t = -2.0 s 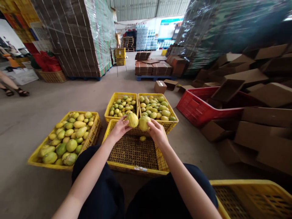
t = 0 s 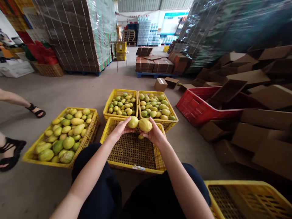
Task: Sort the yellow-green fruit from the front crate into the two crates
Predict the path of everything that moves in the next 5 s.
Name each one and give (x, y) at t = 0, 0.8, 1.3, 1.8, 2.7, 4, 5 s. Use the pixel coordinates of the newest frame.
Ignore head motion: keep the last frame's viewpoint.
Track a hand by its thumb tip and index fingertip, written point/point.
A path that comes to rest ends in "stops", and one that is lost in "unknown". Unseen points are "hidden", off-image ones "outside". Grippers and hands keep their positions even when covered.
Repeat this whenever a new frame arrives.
round yellow-green lemon: (133, 122) (135, 119) (134, 117) (130, 121) (128, 121) (99, 117) (114, 121)
plump yellow-green lemon: (145, 125) (147, 120) (148, 119) (149, 124) (144, 122) (128, 133) hidden
left hand: (132, 117)/(135, 122) (136, 125)/(135, 117) (134, 123)/(131, 113) (127, 114)/(134, 114) (124, 116)/(127, 114) (95, 114)/(97, 109) (111, 116)/(114, 113)
right hand: (147, 116)/(140, 124) (143, 125)/(153, 116) (150, 121)/(152, 114) (152, 117)/(145, 117) (148, 117)/(144, 115) (129, 123)/(130, 126) (143, 128)/(141, 127)

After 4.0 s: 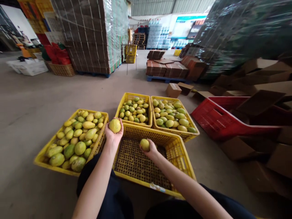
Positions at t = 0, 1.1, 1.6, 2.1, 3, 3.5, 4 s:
round yellow-green lemon: (115, 126) (131, 132) (154, 117) (168, 108) hidden hidden hidden
small yellow-green lemon: (153, 147) (153, 147) (153, 147) (153, 147) (153, 147) (155, 152) (135, 147)
left hand: (111, 122)/(113, 116) (128, 126)/(131, 122) unknown
right hand: (146, 134)/(147, 137) (163, 142)/(162, 141) (176, 145)/(177, 145) (200, 145)/(193, 145) (177, 148)/(175, 148) (180, 147)/(180, 148) (186, 150)/(186, 149)

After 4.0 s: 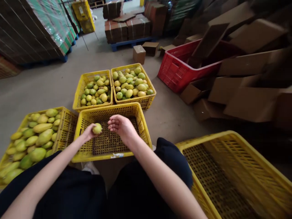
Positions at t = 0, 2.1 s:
small yellow-green lemon: (97, 129) (69, 140)
left hand: (93, 125)/(96, 125) (64, 137)/(67, 138)
right hand: (115, 118)/(112, 117) (168, 143)/(167, 144)

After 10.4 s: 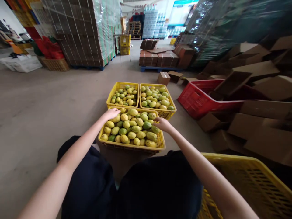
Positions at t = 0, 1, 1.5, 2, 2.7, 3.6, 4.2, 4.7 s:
large pale yellow lemon: hidden (150, 108) (152, 111) (151, 116) (147, 116) (138, 107) (138, 101) (136, 108)
small yellow lemon: hidden hidden hidden hidden hidden (129, 105) (128, 98) (127, 103)
left hand: (119, 110)/(118, 112) (120, 122)/(117, 120) (123, 127)/(122, 123) (121, 132)/(121, 130) (117, 126)/(113, 124) (129, 100)/(130, 102) (127, 96)/(128, 93) (125, 97)/(127, 97)
right hand: (154, 124)/(153, 122) (148, 104)/(146, 106) (158, 106)/(148, 108) (151, 109)/(149, 112) (147, 109)/(145, 111) (137, 102)/(139, 102) (132, 102)/(137, 96) (139, 100)/(135, 102)

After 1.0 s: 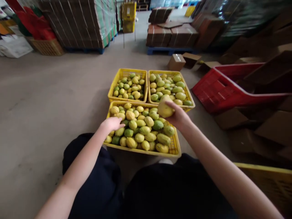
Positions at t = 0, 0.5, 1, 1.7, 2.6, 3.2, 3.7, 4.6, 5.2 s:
large pale yellow lemon: (166, 107) (171, 113) (167, 120) (162, 119) (152, 109) (153, 103) (148, 110) (144, 110) (148, 103)
small yellow lemon: hidden hidden hidden hidden (139, 106) (137, 97) (136, 103) (129, 105) (128, 100)
left hand: (125, 125)/(122, 121) (129, 130)/(127, 124) (126, 136)/(126, 132) (121, 128)/(116, 124) (139, 99)/(140, 101) (137, 95)/(138, 89) (133, 95)/(136, 94) (124, 99)/(131, 101) (136, 104)/(128, 94)
right hand: (164, 103)/(160, 104) (180, 108)/(165, 110) (168, 110)/(164, 113) (162, 110)/(160, 113) (151, 104)/(152, 101) (145, 103)/(152, 95) (154, 99)/(147, 101) (146, 102)/(142, 105) (140, 105)/(153, 98)

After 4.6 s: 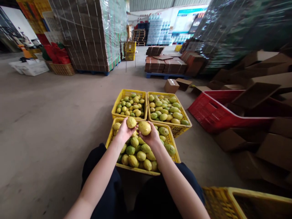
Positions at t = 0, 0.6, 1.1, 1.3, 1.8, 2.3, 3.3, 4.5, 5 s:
large pale yellow lemon: (145, 128) (148, 121) (148, 122) (149, 122) (145, 125) (147, 126) hidden (171, 125) (158, 143)
left hand: (128, 116)/(133, 119) (139, 122)/(132, 114) (128, 112)/(130, 112) (123, 111)/(130, 111) (123, 113)/(131, 112) (125, 117)/(131, 114) (126, 117)/(131, 114) (134, 130)/(134, 132) (122, 142)/(120, 141)
right hand: (146, 121)/(143, 123) (141, 123)/(152, 118) (152, 117)/(149, 117) (153, 117)/(148, 117) (151, 118)/(144, 117) (150, 120)/(144, 119) unknown

